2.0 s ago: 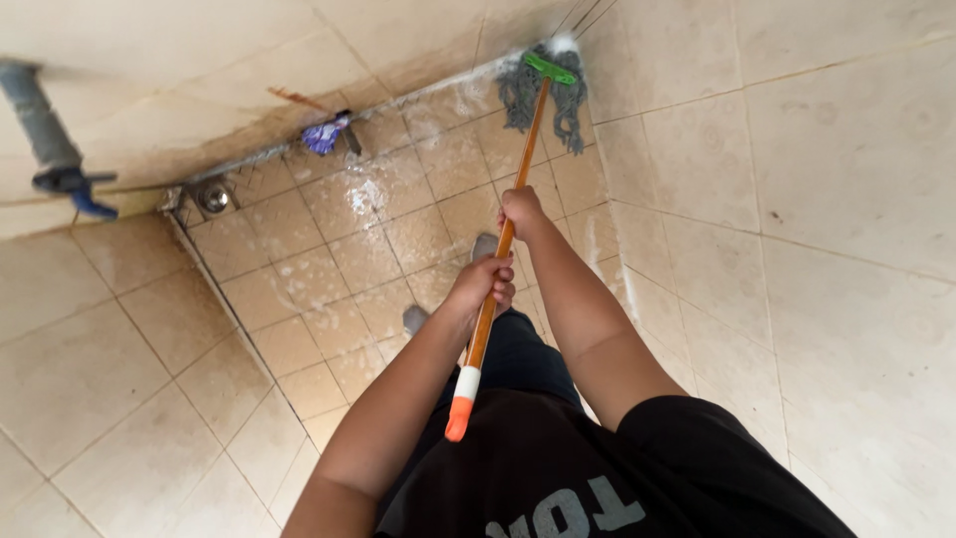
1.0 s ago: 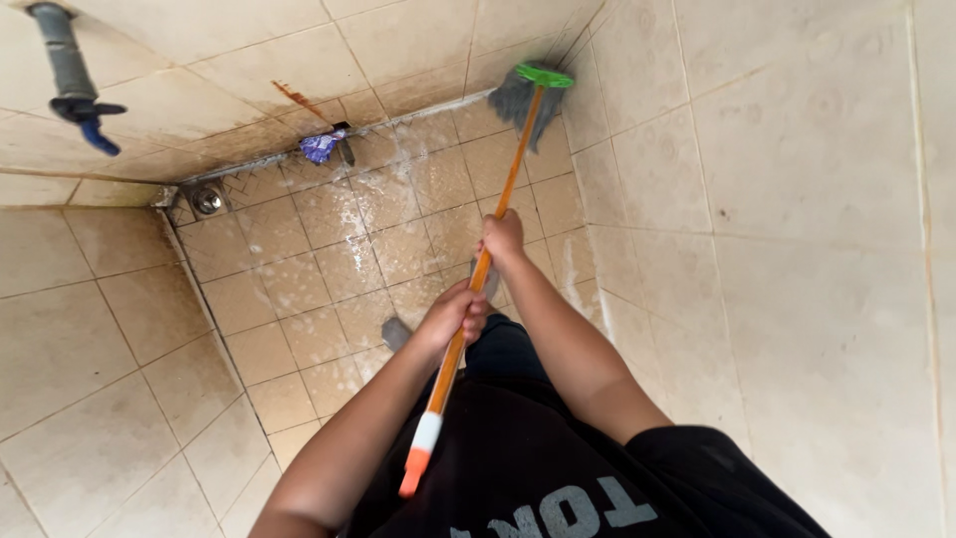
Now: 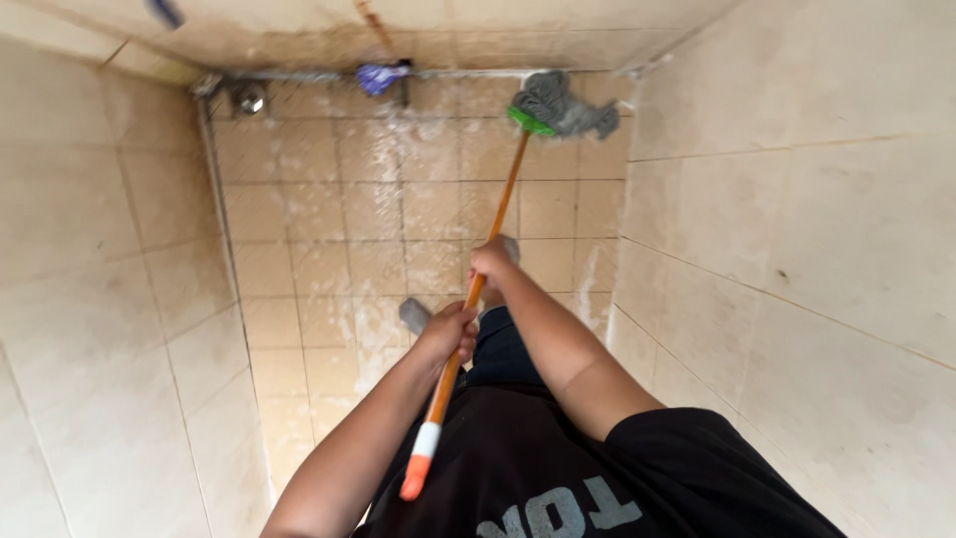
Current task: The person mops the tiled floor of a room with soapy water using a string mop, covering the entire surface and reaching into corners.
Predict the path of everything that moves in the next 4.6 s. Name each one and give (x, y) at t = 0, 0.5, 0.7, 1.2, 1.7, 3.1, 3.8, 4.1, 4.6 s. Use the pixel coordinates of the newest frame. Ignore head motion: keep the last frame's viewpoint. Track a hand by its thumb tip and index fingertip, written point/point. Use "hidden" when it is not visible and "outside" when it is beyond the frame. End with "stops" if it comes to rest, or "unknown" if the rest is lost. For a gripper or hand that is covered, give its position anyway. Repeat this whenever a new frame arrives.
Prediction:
string mop with orange handle: (497, 224) (437, 290) (475, 299) (461, 299) (308, 310) (412, 310) (340, 335) (437, 323) (535, 366)
left hand: (471, 311)/(470, 299) (411, 382)/(412, 346) (434, 381)/(442, 345) (424, 378)/(430, 348) (320, 404)/(319, 380) (377, 404)/(383, 376) (347, 425)/(347, 398) (427, 414)/(431, 392) (498, 427)/(506, 398)
right hand: (474, 251)/(487, 243) (424, 305)/(435, 295) (460, 305)/(467, 298) (445, 315)/(456, 300) (319, 340)/(334, 306) (404, 334)/(427, 312) (352, 358)/(360, 329) (435, 348)/(437, 330) (507, 368)/(506, 370)

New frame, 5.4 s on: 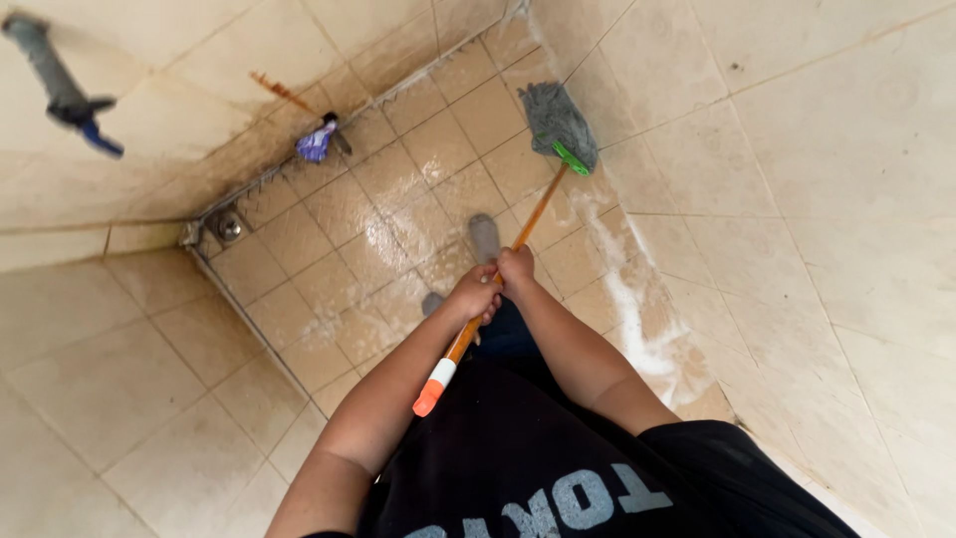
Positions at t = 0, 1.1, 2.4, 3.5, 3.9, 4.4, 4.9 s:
string mop with orange handle: (526, 232) (459, 178) (519, 163) (413, 207) (376, 302) (474, 312) (487, 306)
left hand: (499, 287)/(498, 267) (454, 253)/(449, 243) (485, 205)/(493, 195) (420, 285)/(413, 264) (400, 390)/(383, 363) (467, 409)/(467, 376) (479, 384)/(479, 361)
right hand: (503, 250)/(505, 249) (449, 217)/(467, 195) (491, 193)/(493, 194) (407, 244)/(423, 233) (382, 336)/(391, 326) (469, 336)/(471, 337) (477, 324)/(480, 326)

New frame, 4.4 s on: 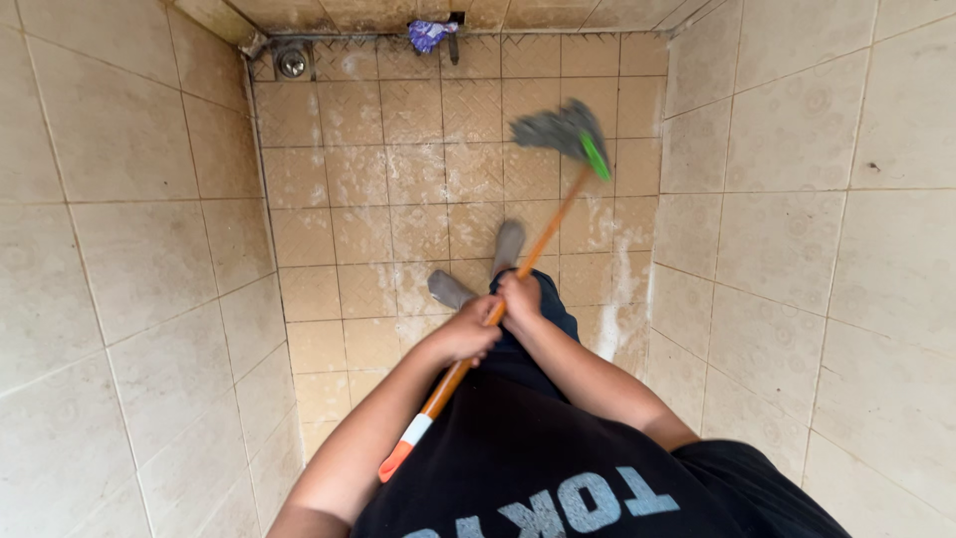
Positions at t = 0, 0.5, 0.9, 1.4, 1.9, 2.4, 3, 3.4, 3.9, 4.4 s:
string mop with orange handle: (533, 254) (537, 259) (440, 263) (312, 299) (423, 270) (522, 293) (357, 329) (356, 349) (522, 347) (572, 362)
left hand: (496, 333)/(503, 306) (503, 322)/(509, 303) (433, 352)/(430, 335) (352, 370)/(325, 348) (418, 363)/(407, 317) (487, 360)/(488, 358) (344, 441)/(353, 420) (390, 466)/(366, 421) (503, 451)/(502, 399) (543, 451)/(547, 408)
right hand: (504, 278)/(506, 280) (512, 273)/(511, 277) (427, 296)/(439, 290) (325, 314)/(328, 314) (422, 286)/(421, 285) (507, 298)/(503, 305) (357, 356)/(370, 328) (367, 369)/(365, 351) (507, 349)/(509, 344) (547, 369)/(550, 362)

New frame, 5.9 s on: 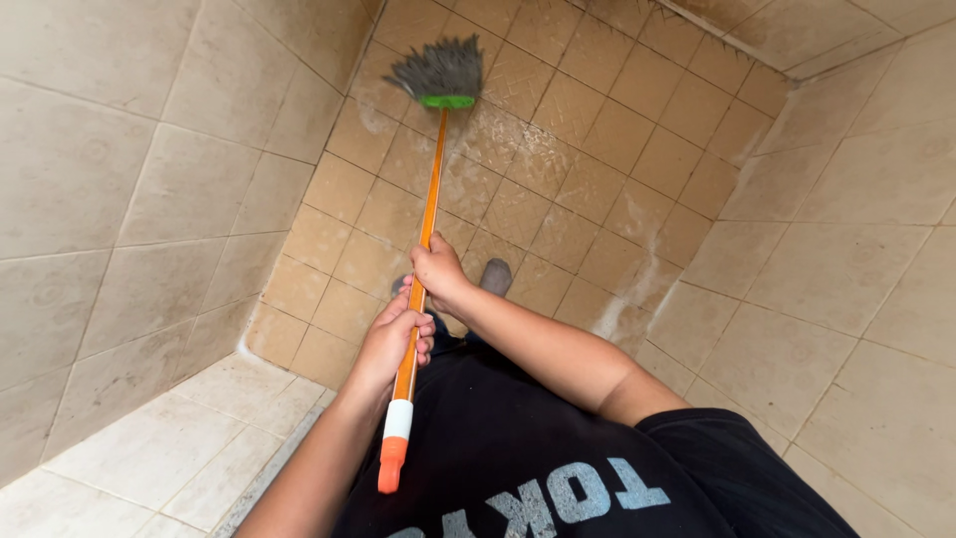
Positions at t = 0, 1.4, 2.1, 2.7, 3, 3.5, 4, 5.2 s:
string mop with orange handle: (429, 217) (358, 97) (275, 224) (288, 238) (363, 158) (339, 149) (209, 325) (325, 120)
left hand: (426, 317)/(428, 280) (353, 151)/(359, 130) (206, 318)/(232, 279) (245, 303)/(265, 275) (345, 211)/(357, 198) (308, 210)/(320, 190) (132, 422)/(160, 382) (297, 178)/(309, 181)
right hand: (415, 254)/(415, 249) (364, 127)/(369, 130) (272, 253)/(271, 260) (279, 261)/(293, 257) (355, 183)/(369, 179) (334, 171)/(353, 176) (195, 356)/(213, 350) (321, 154)/(332, 149)

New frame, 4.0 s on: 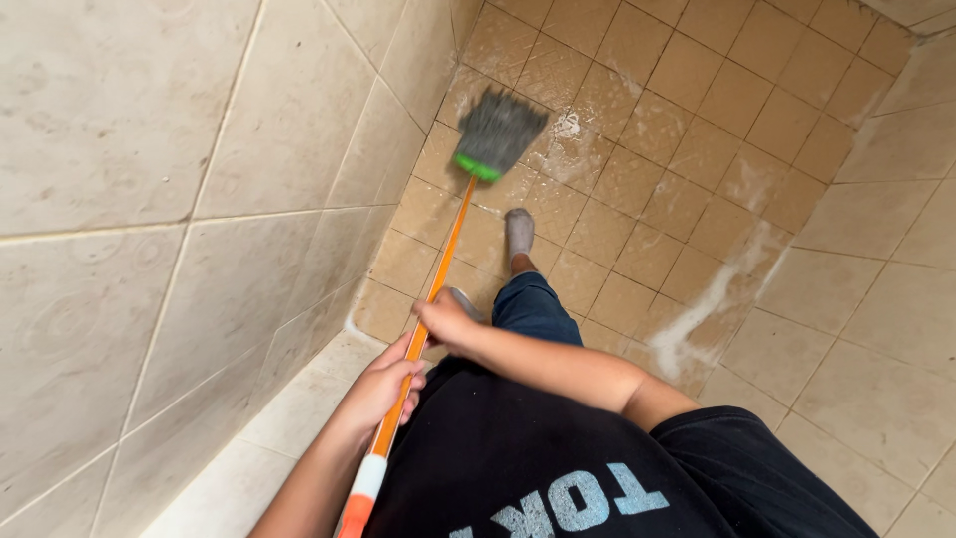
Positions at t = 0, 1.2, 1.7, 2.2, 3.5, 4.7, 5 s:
string mop with orange handle: (442, 272) (536, 57) (546, 189) (540, 220) (624, 237) (651, 248) (645, 270)
left hand: (417, 365)/(413, 328) (516, 118)/(522, 122) (486, 285)/(491, 278) (522, 301)/(543, 280) (574, 313)/(589, 278) (639, 267)/(639, 269) (636, 304)/(634, 307)
right hand: (416, 307)/(424, 302) (522, 96)/(523, 92) (543, 287)/(532, 291) (531, 332)/(523, 319) (628, 370)/(613, 354) (683, 482)/(683, 470) (663, 424)/(669, 419)

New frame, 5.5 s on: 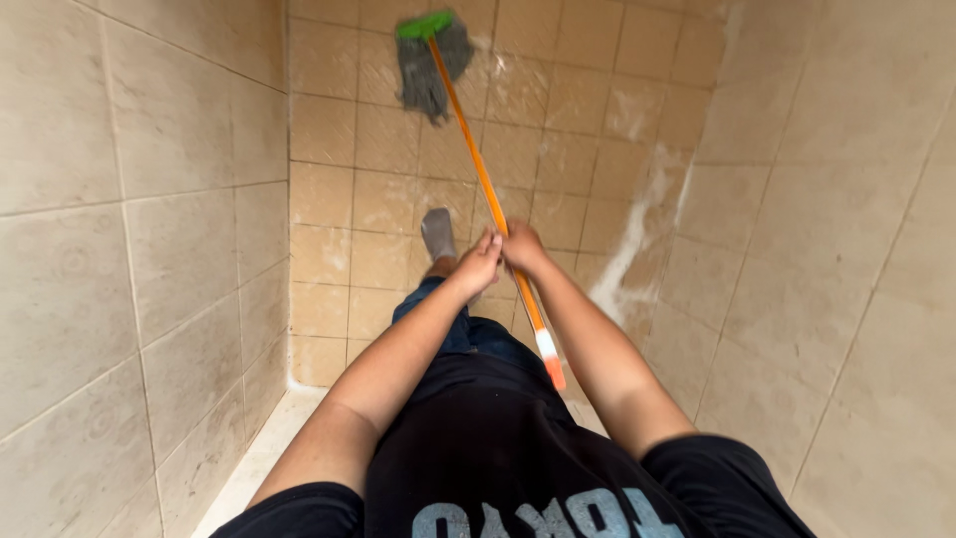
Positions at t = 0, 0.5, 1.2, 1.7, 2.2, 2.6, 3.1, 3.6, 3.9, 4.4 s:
string mop with orange handle: (488, 191) (483, 127) (572, 249) (586, 236) (545, 104) (597, 192) (668, 276) (639, 168) (581, 72) (634, 178)
left hand: (501, 239)/(499, 229) (489, 201)/(477, 183) (595, 301)/(598, 303) (605, 314)/(606, 294) (545, 202)/(535, 168) (609, 253)/(607, 227) (687, 343)/(690, 336) (645, 274)/(644, 249) (588, 216)/(583, 190) (656, 250)/(658, 235)
right hand: (495, 230)/(496, 234) (496, 177)/(501, 147) (636, 362)/(638, 329) (628, 329)/(629, 300) (561, 149)/(559, 122) (654, 272)/(646, 247) (739, 387)/(733, 361) (672, 226)/(664, 197) (603, 115)/(595, 86) (692, 260)/(687, 235)

